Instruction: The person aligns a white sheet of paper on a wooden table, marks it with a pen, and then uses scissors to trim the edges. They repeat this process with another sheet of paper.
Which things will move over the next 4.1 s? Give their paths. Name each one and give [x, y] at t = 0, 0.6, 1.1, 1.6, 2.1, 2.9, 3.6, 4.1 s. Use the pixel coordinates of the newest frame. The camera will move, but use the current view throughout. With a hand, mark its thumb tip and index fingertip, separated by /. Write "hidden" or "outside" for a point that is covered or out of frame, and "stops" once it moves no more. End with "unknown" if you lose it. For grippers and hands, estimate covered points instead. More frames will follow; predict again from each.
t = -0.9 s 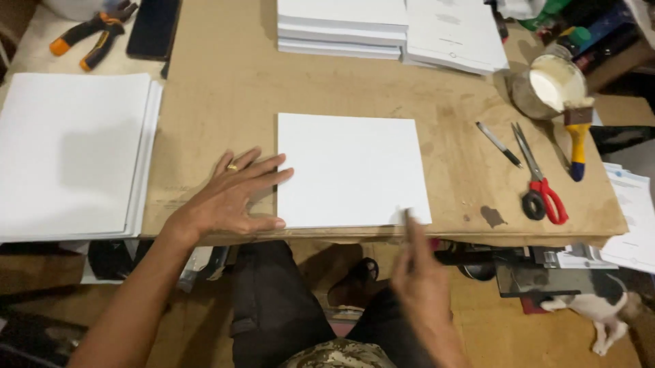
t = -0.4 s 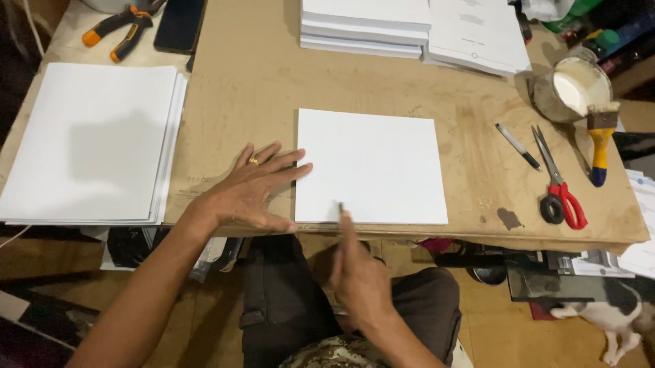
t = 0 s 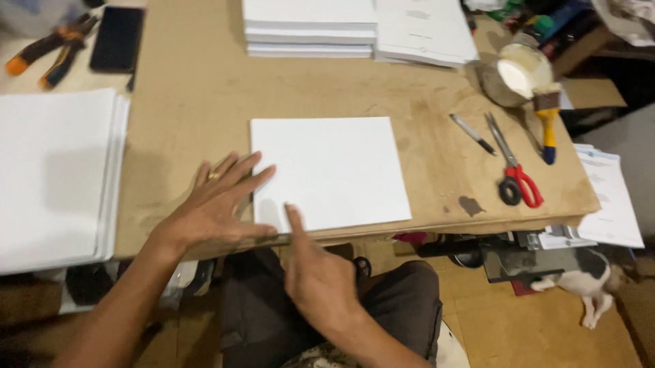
white paper booklet marked with a K: [327, 172] [327, 172] [332, 166] [341, 161] [339, 186] [325, 186] [371, 234] [356, 226]
red and black handled scissors: [513, 167] [513, 167] [524, 166] [528, 188] [517, 222] [412, 313] [456, 336] [423, 333]
flat brown creasing stick: [290, 217] [457, 204] [445, 164] stops
left hand: [275, 234]/[274, 167] [290, 244]/[277, 174] [315, 230]/[339, 213] [333, 183]/[356, 176] [307, 182]/[293, 181] [302, 289]/[305, 269] [395, 281]/[386, 264] [379, 267]/[376, 257]
right hand: [291, 257]/[293, 207] [453, 218]/[464, 195] [522, 192]/[533, 184] [516, 210]/[527, 215] [498, 248]/[505, 247] [387, 336]/[396, 340] [433, 355]/outside [418, 356]/outside

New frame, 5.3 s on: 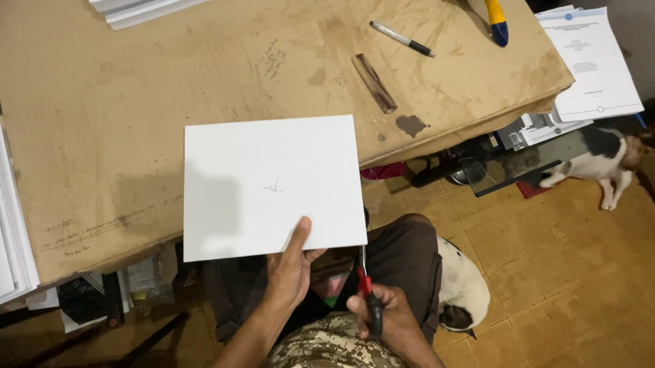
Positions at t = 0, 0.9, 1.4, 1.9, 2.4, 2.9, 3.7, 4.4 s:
white paper booklet marked with a K: [272, 187] [282, 196] [284, 194] [281, 191] [278, 191] [278, 208] [279, 221] [278, 227]
red and black handled scissors: [363, 274] [385, 272] [384, 269] [378, 270] [378, 278] [375, 271] stops
left hand: [308, 224]/[295, 204] [323, 232]/[305, 209] [322, 230]/[305, 210] [318, 225]/[314, 219] [312, 228]/[313, 224] [316, 253]/[315, 247] [315, 262]/[320, 258] [316, 270]/[325, 263]
right hand: [349, 300]/[358, 308] [382, 299]/[383, 317] [373, 290]/[385, 318] [367, 299]/[378, 311] [373, 310]/[374, 322] [364, 300]/[372, 312] [359, 294]/[376, 307] [358, 298]/[360, 301]

